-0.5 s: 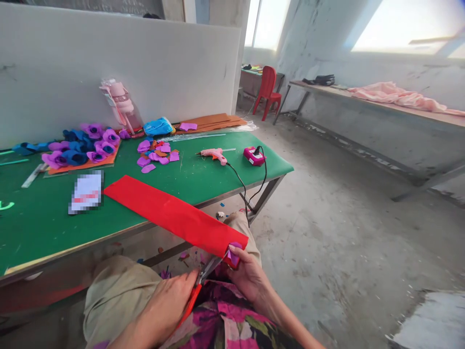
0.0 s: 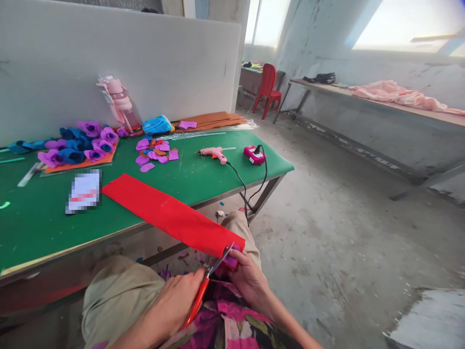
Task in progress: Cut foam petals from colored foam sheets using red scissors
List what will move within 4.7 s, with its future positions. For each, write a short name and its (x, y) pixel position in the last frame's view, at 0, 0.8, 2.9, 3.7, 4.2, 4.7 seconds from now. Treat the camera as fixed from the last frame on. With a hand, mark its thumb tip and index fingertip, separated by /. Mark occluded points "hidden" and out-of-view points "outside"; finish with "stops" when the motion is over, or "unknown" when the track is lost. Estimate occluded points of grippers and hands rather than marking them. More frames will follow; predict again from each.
red-handled scissors: (206, 276) (211, 270) (140, 272) (163, 194) (133, 242) (121, 246)
long red foam strip: (173, 216) (174, 214) (178, 218) (169, 191) stops
purple foam petal template: (232, 256) (231, 257) (234, 241) (210, 237) (164, 253) (155, 252)
small red foam piece: hidden hidden hidden (213, 219) (155, 238) (143, 238)
left hand: (194, 292)/(202, 287) (202, 291)/(210, 280) (141, 261)/(152, 243) (168, 201)/(167, 188) (157, 248)/(148, 229) (144, 242)/(138, 231)
right hand: (228, 249)/(228, 243) (228, 250)/(230, 243) (230, 234)/(229, 224) (207, 230)/(210, 226) (147, 261)/(152, 239) (157, 231)/(154, 244)

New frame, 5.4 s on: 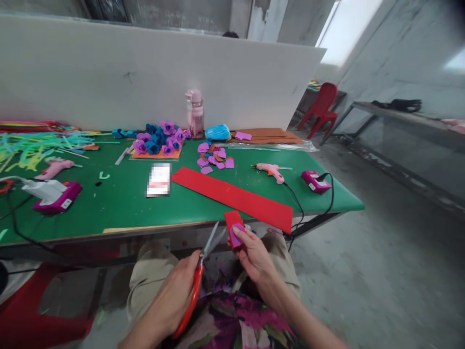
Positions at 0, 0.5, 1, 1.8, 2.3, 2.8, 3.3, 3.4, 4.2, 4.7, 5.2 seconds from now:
red-handled scissors: (201, 264) (218, 264) (222, 262) (221, 266) (218, 270) (216, 273) (215, 276) (215, 276) (214, 273) (211, 262) (213, 263)
purple foam petal template: (237, 235) (238, 240) (238, 242) (240, 245) (240, 246) (239, 252) (239, 258) (239, 258) (240, 252) (239, 241) (239, 245)
small red foam piece: (233, 220) (233, 222) (233, 222) (232, 226) (231, 229) (228, 235) (227, 240) (227, 240) (226, 238) (223, 229) (222, 234)
left hand: (200, 273)/(206, 262) (209, 277)/(217, 252) (214, 273)/(221, 253) (210, 278)/(221, 263) (208, 285)/(218, 270) (209, 282)/(218, 267) (211, 294)/(219, 278) (209, 295)/(218, 279) (204, 293)/(214, 282) (199, 279)/(211, 257) (204, 280)/(215, 260)
right hand: (234, 229)/(234, 230) (234, 234)/(234, 231) (235, 235)/(234, 231) (235, 237)/(235, 236) (234, 240)/(234, 239) (232, 248)/(232, 245) (232, 253)/(233, 253) (232, 253)/(234, 254) (233, 249)/(233, 245) (229, 233)/(229, 236) (229, 240)/(230, 241)

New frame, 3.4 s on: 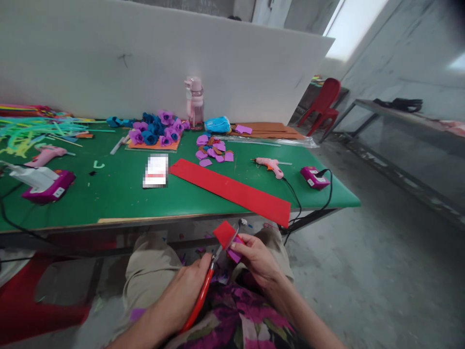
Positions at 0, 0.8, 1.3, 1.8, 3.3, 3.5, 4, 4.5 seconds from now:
red-handled scissors: (211, 268) (210, 264) (207, 254) (209, 254) (191, 223) (189, 221) (173, 215) (199, 227)
purple foam petal template: (235, 250) (237, 245) (237, 233) (237, 237) (218, 202) (216, 200) (217, 209) (217, 236)
small red foam piece: (225, 233) (223, 230) (221, 221) (220, 226) (201, 203) stops
left hand: (205, 285)/(214, 270) (200, 283)/(210, 273) (195, 270)/(207, 249) (200, 271)/(212, 251) (200, 234)/(196, 236) (198, 229)/(194, 234) (189, 222)/(184, 211) (209, 239)/(208, 220)
right hand: (229, 245)/(231, 246) (230, 241)/(230, 238) (227, 226)/(227, 228) (226, 232)/(227, 233) (207, 202)/(208, 203) (205, 200)/(206, 202) (207, 209)/(207, 205) (209, 242)/(205, 219)

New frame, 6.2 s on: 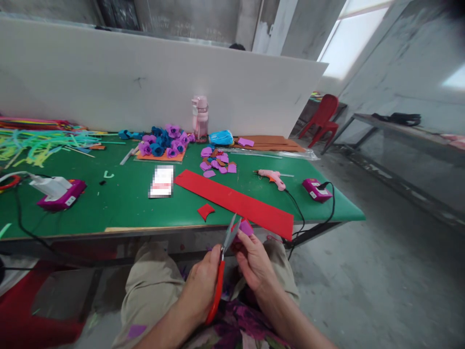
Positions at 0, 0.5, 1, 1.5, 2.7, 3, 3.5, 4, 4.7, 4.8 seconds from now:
red-handled scissors: (222, 262) (222, 262) (209, 264) (200, 250) (210, 273) (211, 272) (213, 273) stops
purple foam petal template: (245, 231) (245, 231) (241, 233) (223, 252) (237, 243) stops
left hand: (214, 273)/(225, 249) (215, 274)/(225, 253) (213, 270)/(216, 261) (213, 259)/(210, 242) (203, 289)/(214, 261) (202, 289)/(215, 261) (207, 291)/(216, 267) (208, 290)/(217, 273) (205, 293)/(216, 279) (206, 294)/(215, 281)
right hand: (237, 230)/(235, 227) (237, 230)/(236, 227) (234, 234)/(235, 232) (216, 255)/(214, 252) (232, 241)/(229, 238) stops

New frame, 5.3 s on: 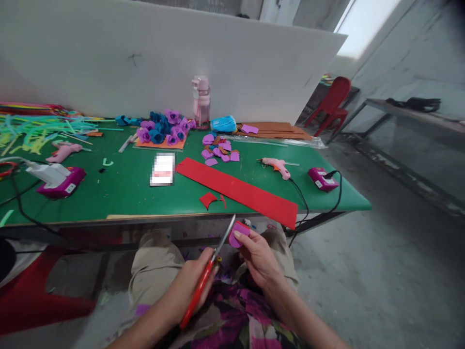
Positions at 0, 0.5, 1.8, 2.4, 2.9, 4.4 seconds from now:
red-handled scissors: (211, 264) (200, 244) (195, 266) (199, 268) stops
purple foam petal template: (239, 235) (226, 248) (237, 242) (238, 246) stops
left hand: (214, 269)/(215, 263) (219, 255)/(210, 236) (190, 274)/(200, 265) (186, 279)/(198, 273) (184, 279)/(198, 274) (189, 274)/(198, 276)
right hand: (234, 232)/(233, 231) (219, 248)/(219, 248) (233, 239)/(232, 240) (231, 242)/(230, 242) stops

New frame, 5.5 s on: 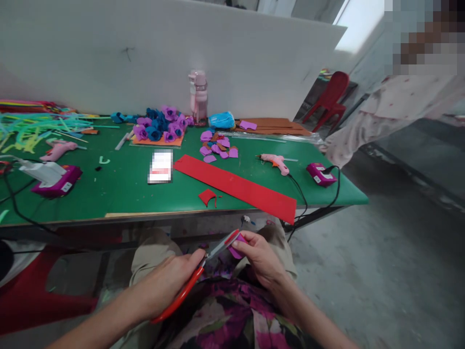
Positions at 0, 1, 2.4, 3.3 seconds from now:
red-handled scissors: (201, 267) (191, 257) (205, 219) (204, 212)
purple foam petal template: (238, 246) (232, 242) (220, 227) (226, 212)
left hand: (191, 275)/(199, 276) (196, 259)/(199, 253) (210, 237)/(214, 214) (223, 217)/(212, 200)
right hand: (231, 243)/(230, 242) (226, 240)/(228, 243) (222, 235)/(220, 233) (222, 215)/(219, 214)

